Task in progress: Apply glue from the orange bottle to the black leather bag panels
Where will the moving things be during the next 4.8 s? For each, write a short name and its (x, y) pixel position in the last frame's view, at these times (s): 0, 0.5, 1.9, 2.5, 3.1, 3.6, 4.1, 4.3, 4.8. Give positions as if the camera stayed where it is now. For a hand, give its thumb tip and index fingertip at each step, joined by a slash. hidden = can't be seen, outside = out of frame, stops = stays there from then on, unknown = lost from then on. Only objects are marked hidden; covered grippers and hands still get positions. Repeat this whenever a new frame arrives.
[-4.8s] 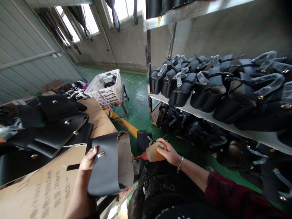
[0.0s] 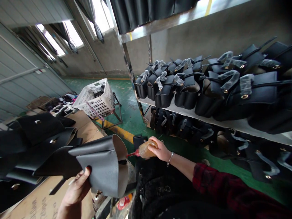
orange glue bottle with red nozzle: (146, 150) (145, 143) (142, 139) (147, 151) (147, 153) (147, 150) (146, 151) (146, 155) (146, 156)
left hand: (90, 166)/(92, 169) (90, 163)/(95, 164) (91, 162)/(94, 165) (92, 166)/(93, 171) (96, 170)/(95, 171) (96, 170)/(94, 172) (97, 170)/(95, 171) (93, 167)/(95, 171) (93, 166)/(95, 171)
right hand: (148, 147)/(147, 143) (147, 142)/(147, 138) (143, 138)/(144, 133) (148, 147)/(148, 144) (149, 148)/(149, 145) (148, 148)/(149, 144) (148, 147)/(148, 144) (147, 152)/(147, 148) (147, 153)/(147, 149)

